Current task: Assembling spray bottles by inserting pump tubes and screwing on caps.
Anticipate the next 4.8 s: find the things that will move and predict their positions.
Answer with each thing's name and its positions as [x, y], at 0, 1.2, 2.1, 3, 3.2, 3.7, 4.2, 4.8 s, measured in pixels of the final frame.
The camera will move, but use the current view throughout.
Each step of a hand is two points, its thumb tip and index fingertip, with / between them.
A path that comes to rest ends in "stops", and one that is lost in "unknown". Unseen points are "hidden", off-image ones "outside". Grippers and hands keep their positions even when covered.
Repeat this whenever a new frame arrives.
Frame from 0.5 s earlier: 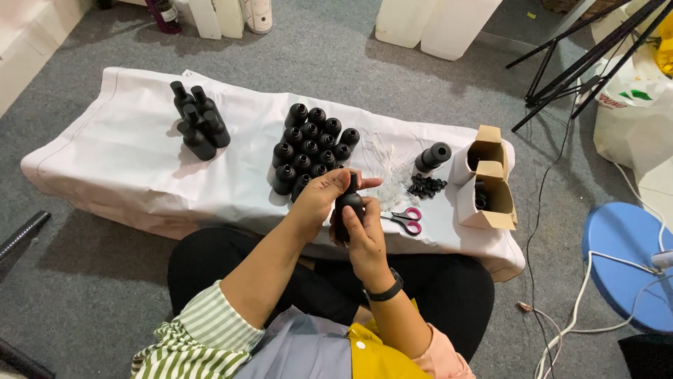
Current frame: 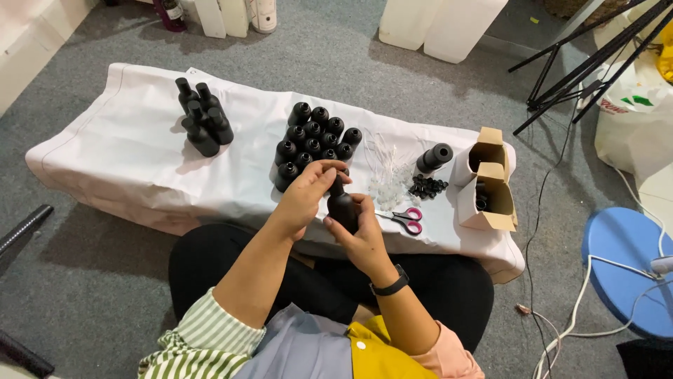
matte black spray bottle with cap: [342, 205] [350, 257] [354, 232] [351, 226] [352, 228] [351, 237] [361, 219] [365, 204]
left hand: [332, 171]/[343, 168] [354, 273]/[349, 272] [358, 223]/[363, 249] [364, 242]/[350, 242] [360, 238]/[350, 250] [353, 215]/[357, 258] [373, 221]/[363, 238] [363, 182]/[371, 169]
right hand: [330, 217]/[344, 202] [362, 260]/[375, 250] [384, 189]/[376, 211] [374, 189]/[377, 218] [377, 195]/[375, 223] [383, 195]/[390, 223] [392, 181]/[381, 199] [346, 210]/[358, 200]

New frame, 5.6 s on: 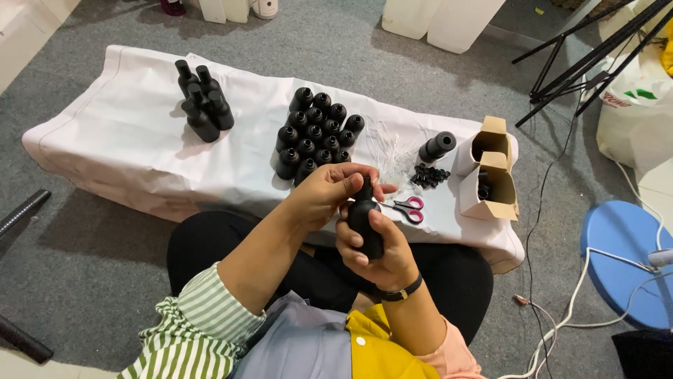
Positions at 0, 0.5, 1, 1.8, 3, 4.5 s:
matte black spray bottle with cap: [364, 218] [353, 211] [313, 192] [330, 192] [209, 142] [181, 116]
left hand: [365, 176]/[375, 184] [365, 171]/[372, 192] [319, 170]/[326, 174] [331, 201]/[329, 179] [221, 155]/[201, 142] [247, 69]/[254, 48]
right hand: [371, 211]/[345, 214] [357, 202]/[357, 190] [324, 210]/[329, 186] [351, 190]/[353, 168] [385, 185]/[381, 179] [229, 276]/[222, 258]

